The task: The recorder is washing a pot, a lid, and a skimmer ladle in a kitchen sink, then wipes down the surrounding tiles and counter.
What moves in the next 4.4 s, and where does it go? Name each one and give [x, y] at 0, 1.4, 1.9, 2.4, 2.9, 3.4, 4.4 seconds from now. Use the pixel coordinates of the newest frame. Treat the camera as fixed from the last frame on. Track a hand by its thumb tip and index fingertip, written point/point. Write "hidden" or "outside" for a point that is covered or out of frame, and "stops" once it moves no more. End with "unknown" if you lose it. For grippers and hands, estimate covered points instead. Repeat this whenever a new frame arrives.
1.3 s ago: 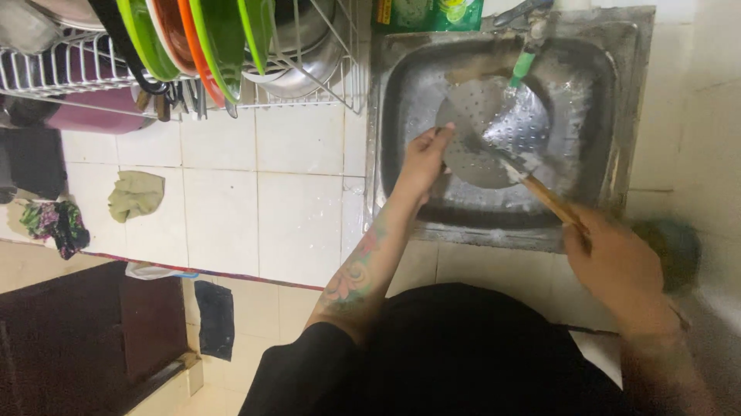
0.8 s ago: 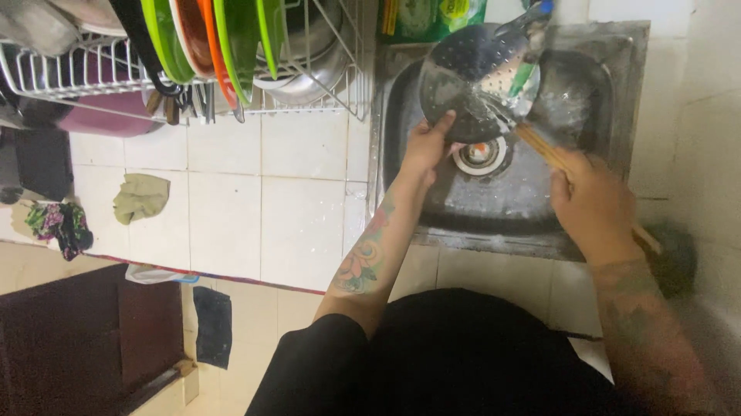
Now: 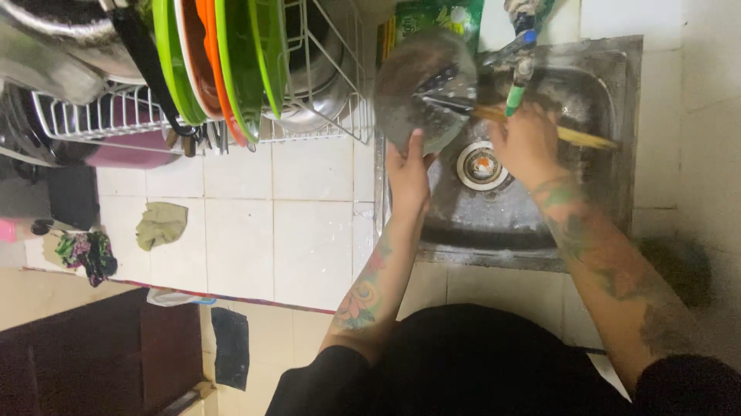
metal skimmer ladle with wooden handle: [454, 102] [497, 122] [530, 120] [577, 163] [502, 166] [461, 121] [511, 155]
left hand: [419, 134]/[416, 122] [453, 140]/[451, 132] [482, 136]/[487, 143] [483, 145]/[489, 146] [417, 149]/[418, 145] [402, 158]/[403, 150] [410, 159]/[428, 158]
right hand: [494, 123]/[504, 116] [519, 142]/[528, 131] [547, 144]/[558, 130] [602, 180]/[613, 174] [523, 185]/[526, 175] [482, 127]/[486, 118] [566, 185]/[578, 188]

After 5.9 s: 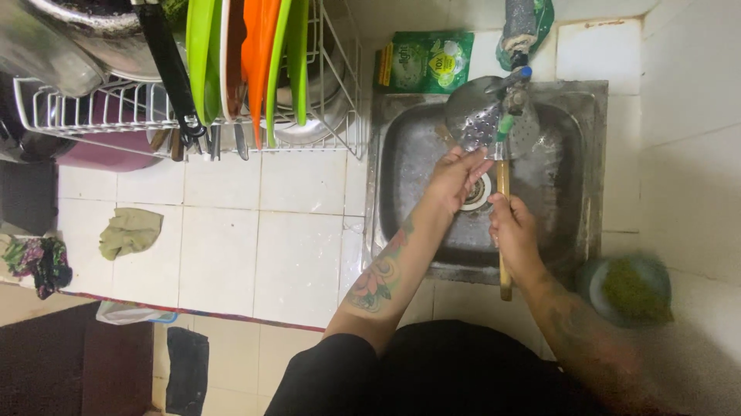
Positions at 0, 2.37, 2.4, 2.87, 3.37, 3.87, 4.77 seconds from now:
olive green cloth: [131, 232] [131, 232] [131, 232] [180, 218] [182, 198] [390, 284] [589, 361]
teal soap bowl with green sponge: [626, 290] [626, 290] [626, 290] [626, 290] [626, 290] [626, 290] [610, 271]
left hand: [483, 150]/[479, 146] [142, 317]/[169, 298] [137, 309]/[163, 291] [165, 228]/[166, 237] [172, 208]/[174, 205] [394, 274]/[395, 267] [573, 271]/[579, 227]

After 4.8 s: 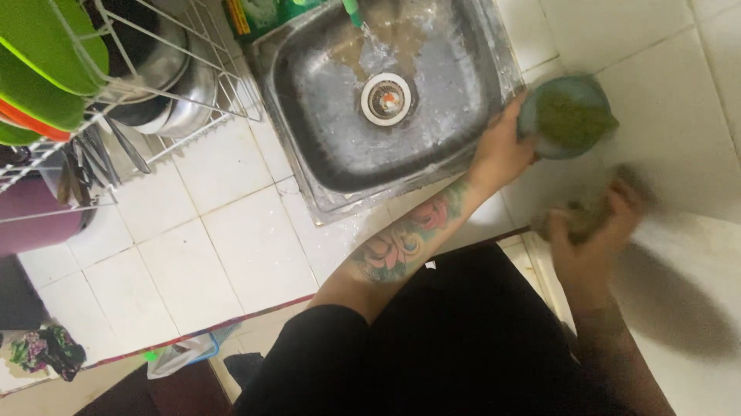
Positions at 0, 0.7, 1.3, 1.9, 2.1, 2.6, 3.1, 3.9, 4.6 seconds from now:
olive green cloth: [582, 216] [513, 74] [366, 70] [407, 72] [417, 85] [404, 91] [403, 117] [374, 75] [391, 84]
teal soap bowl with green sponge: [565, 117] [267, 230] [234, 258] stops
left hand: [537, 137]/[521, 90] [278, 252]/[251, 245] [295, 271]/[290, 266] [408, 82]/[408, 77] [406, 80]/[412, 76] [336, 88]/[345, 80] [390, 91]/[390, 85] [291, 97]/[279, 93] [348, 62]/[350, 64]
right hand: [559, 214]/[600, 194] [487, 105]/[494, 101] [384, 43]/[382, 43] [424, 33]/[423, 36] [429, 37]/[426, 41] [458, 44]/[451, 44] [413, 100]/[399, 71] [447, 2]/outside [392, 61]/[388, 59]

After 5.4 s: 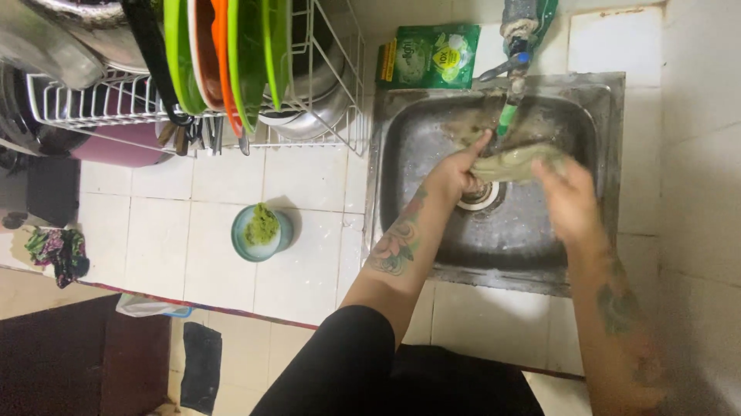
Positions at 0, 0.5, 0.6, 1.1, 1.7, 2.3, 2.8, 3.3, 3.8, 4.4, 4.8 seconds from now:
olive green cloth: [515, 162] [493, 170] [499, 175] [494, 159] [493, 161] [494, 188] [564, 241] [585, 319] [591, 370] [612, 111] [592, 36]
dark tap lever with blue cap: [502, 67] [502, 67] [502, 67] [502, 67] [502, 67] [502, 67] [502, 67] [496, 46] stops
left hand: [490, 134]/[498, 153] [489, 144]/[503, 142] [501, 152]/[504, 146] [512, 171]/[506, 173] [508, 171]/[498, 172] [503, 206]/[484, 195] [521, 232]/[521, 205] [472, 65]/[480, 59] [388, 211]/[370, 187] [384, 209]/[355, 175] [381, 205]/[354, 170]
right hand: [531, 168]/[524, 157] [531, 135]/[503, 120] [534, 130]/[511, 132] [486, 107]/[494, 133] [484, 107]/[491, 132] [488, 145]/[491, 159] [544, 238]/[551, 224] [593, 322]/[596, 315] [577, 362]/[602, 358] [629, 116]/[628, 111] [542, 44]/[546, 29]

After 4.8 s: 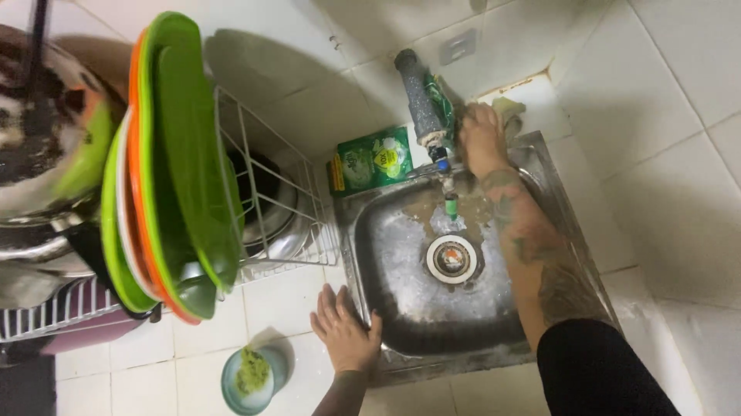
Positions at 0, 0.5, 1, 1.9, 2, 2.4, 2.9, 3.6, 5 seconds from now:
olive green cloth: [501, 116] [498, 113] [533, 86] [632, 307] [636, 326] [488, 350] [687, 382] [599, 345] [395, 341]
left hand: [375, 313]/[339, 287] [377, 310]/[342, 285] [376, 306]/[341, 280] [384, 309]/[347, 286] [385, 311]/[348, 288] [386, 318]/[352, 296] [389, 341]/[366, 305] [386, 343]/[361, 308] [363, 326]/[354, 304]
right hand: [464, 130]/[463, 118] [482, 114]/[487, 106] [520, 100]/[529, 80] [604, 324]/[635, 306] [604, 338]/[636, 326] [493, 355]/[504, 344] [686, 373]/[733, 376] [600, 351]/[644, 342] [382, 359]/[383, 336]

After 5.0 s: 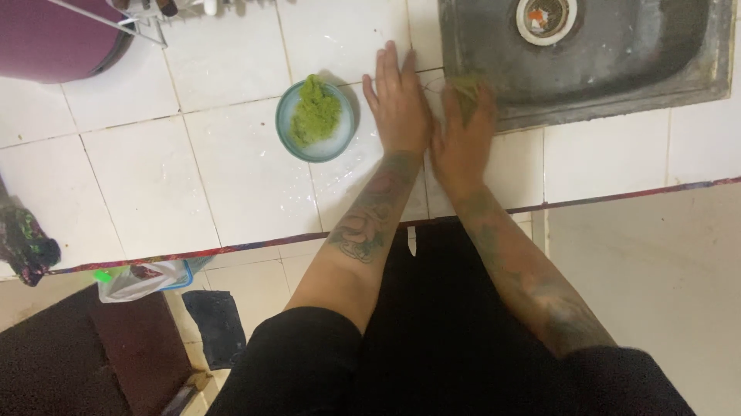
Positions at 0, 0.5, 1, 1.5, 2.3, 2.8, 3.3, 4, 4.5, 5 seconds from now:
olive green cloth: [465, 95] [594, 81] [589, 104] [471, 110] [521, 110] outside outside outside outside outside
left hand: [415, 85]/[407, 51] [414, 86]/[406, 53] [415, 88]/[407, 52] [415, 83]/[408, 54] [415, 71]/[408, 40] [446, 68]/[405, 24] [440, 71]/[399, 32] [437, 68]/[396, 33] stops
right hand: [439, 123]/[453, 87] [598, 86]/[615, 72] [574, 112]/[607, 86] [484, 139]/[486, 106] [514, 144]/[529, 112] [705, 91]/outside outside outside outside outside

